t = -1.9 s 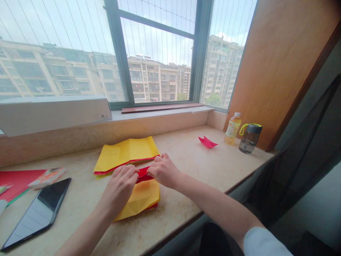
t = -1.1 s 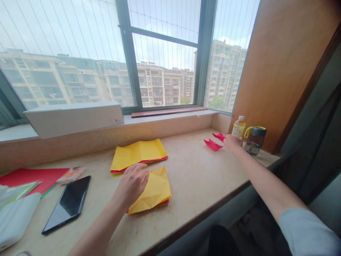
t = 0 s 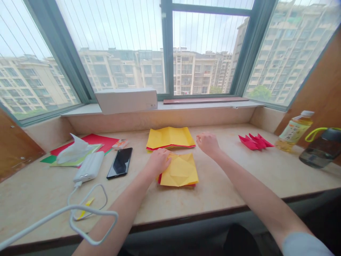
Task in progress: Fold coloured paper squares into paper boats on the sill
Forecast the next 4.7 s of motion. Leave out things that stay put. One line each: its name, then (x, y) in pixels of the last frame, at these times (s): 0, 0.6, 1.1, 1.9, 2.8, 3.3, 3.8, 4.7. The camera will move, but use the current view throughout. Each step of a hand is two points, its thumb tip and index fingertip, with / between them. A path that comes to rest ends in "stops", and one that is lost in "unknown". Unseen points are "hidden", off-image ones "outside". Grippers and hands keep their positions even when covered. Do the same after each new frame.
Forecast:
yellow paper square: (179, 170) (179, 170) (179, 170) (183, 171) (182, 154) (185, 158) (189, 156) (189, 162)
left hand: (170, 158)/(170, 156) (168, 157)/(169, 156) (165, 154)/(163, 155) (168, 152)/(168, 155) (171, 147)/(171, 150) (173, 152)/(172, 144) (174, 151)/(172, 144) (176, 157)/(184, 148)
right hand: (199, 138)/(198, 140) (195, 148)/(193, 147) (195, 148)/(193, 149) (190, 156)/(188, 154) (193, 144)/(191, 145) (193, 145)/(192, 142) (197, 139)/(197, 140) (191, 148)/(189, 147)

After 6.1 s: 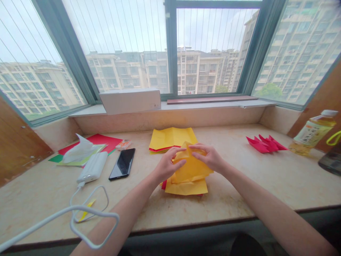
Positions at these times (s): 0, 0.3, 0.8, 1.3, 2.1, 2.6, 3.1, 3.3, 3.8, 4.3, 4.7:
yellow paper square: (190, 164) (188, 163) (189, 159) (190, 158) (192, 158) (190, 157) (187, 156) (187, 150) (186, 142) (189, 148) (189, 151)
left hand: (186, 161)/(187, 151) (180, 152)/(182, 147) (179, 149)/(180, 148) (173, 151)/(177, 151) (176, 151)/(180, 144) (179, 152)/(176, 142) (175, 149)/(175, 149) (174, 148)/(174, 148) (175, 146)/(169, 143) (179, 152)/(177, 153) (178, 150)/(175, 150)
right hand: (192, 154)/(188, 148) (192, 156)/(188, 142) (196, 148)/(192, 144) (202, 149)/(199, 150) (200, 143)/(199, 135) (197, 148)/(195, 140) (197, 148)/(197, 151) (200, 146)/(197, 143) (198, 147)/(197, 136) (197, 148)/(196, 140) (198, 148)/(198, 147)

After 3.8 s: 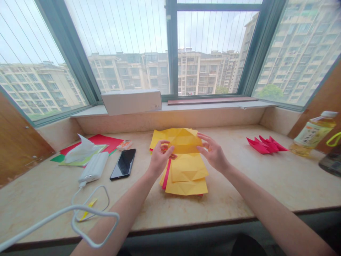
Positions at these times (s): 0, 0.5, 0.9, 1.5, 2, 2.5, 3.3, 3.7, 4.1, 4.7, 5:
yellow paper square: (186, 142) (189, 148) (189, 151) (187, 154) (187, 152) (188, 150) (187, 152) (184, 163) (186, 160) (187, 154) (186, 162)
left hand: (175, 146)/(170, 143) (180, 152)/(177, 154) (178, 151)/(176, 151) (183, 154)/(179, 150) (178, 148)/(176, 149) (176, 152)/(175, 152) (183, 156)/(181, 153) (189, 161)/(187, 168) (188, 159)/(188, 160) (187, 160)/(189, 149) (186, 158)/(190, 160)
right hand: (198, 147)/(197, 137) (197, 148)/(196, 140) (198, 148)/(198, 148) (193, 154)/(190, 152) (196, 149)/(194, 143) (199, 149)/(199, 149) (197, 148)/(195, 135) (192, 155)/(189, 146) (192, 153)/(189, 150) (190, 155)/(186, 147) (192, 151)/(191, 146)

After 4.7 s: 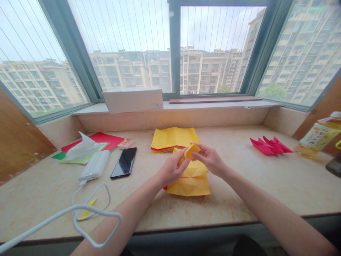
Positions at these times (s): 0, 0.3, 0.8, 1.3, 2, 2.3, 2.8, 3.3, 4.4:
yellow paper square: (189, 154) (187, 162) (186, 163) (188, 164) (185, 155) (188, 151) (189, 154) (189, 157) (190, 157)
left hand: (190, 160)/(191, 149) (188, 159)/(192, 160) (189, 156)/(190, 156) (184, 151)/(187, 159) (184, 152)/(184, 148) (189, 157)/(188, 151) (190, 159)/(191, 154) (190, 158)/(190, 158) (186, 151)/(189, 158)
right hand: (193, 155)/(188, 147) (194, 151)/(193, 146) (191, 156)/(191, 147) (197, 155)/(189, 156) (189, 171)/(184, 163) (192, 158)/(187, 158) (194, 155)/(196, 138) (191, 158)/(190, 158) (192, 158)/(185, 155)

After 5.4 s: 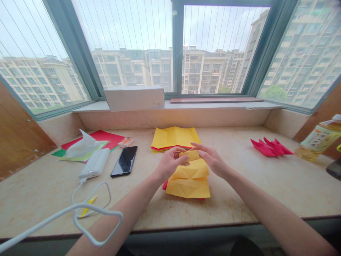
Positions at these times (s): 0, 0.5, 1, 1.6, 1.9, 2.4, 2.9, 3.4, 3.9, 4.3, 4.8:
left hand: (190, 157)/(186, 153) (191, 156)/(188, 164) (192, 157)/(189, 161) (188, 153)/(185, 156) (187, 151)/(188, 157) (185, 148)/(189, 157) (192, 162)/(192, 157) (193, 162)/(195, 157) (194, 165)/(194, 161) (189, 161)/(189, 160) (186, 152)/(189, 155)
right hand: (198, 151)/(190, 145) (193, 154)/(189, 154) (193, 154)/(190, 157) (193, 154)/(188, 155) (195, 151)/(190, 146) (194, 153)/(189, 155) (195, 152)/(193, 143) (197, 151)/(192, 148) (197, 153)/(194, 153) (197, 156)/(195, 158) (198, 155)/(196, 158)

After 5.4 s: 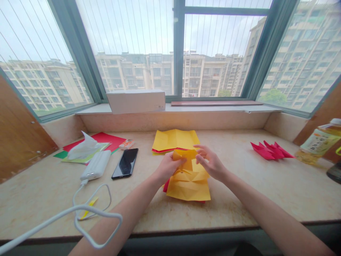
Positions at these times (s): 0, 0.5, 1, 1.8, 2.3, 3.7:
yellow paper square: (185, 158) (185, 161) (185, 160) (187, 158) (187, 157) (194, 157)
left hand: (190, 160)/(188, 158) (189, 163)/(188, 160) (191, 164)/(189, 158) (184, 153)/(179, 147) (180, 157)/(179, 147) (189, 156)/(189, 154)
right hand: (196, 156)/(193, 148) (196, 160)/(188, 158) (193, 160)/(188, 157) (195, 157)/(191, 151) (199, 157)/(192, 152) (204, 154)/(198, 154)

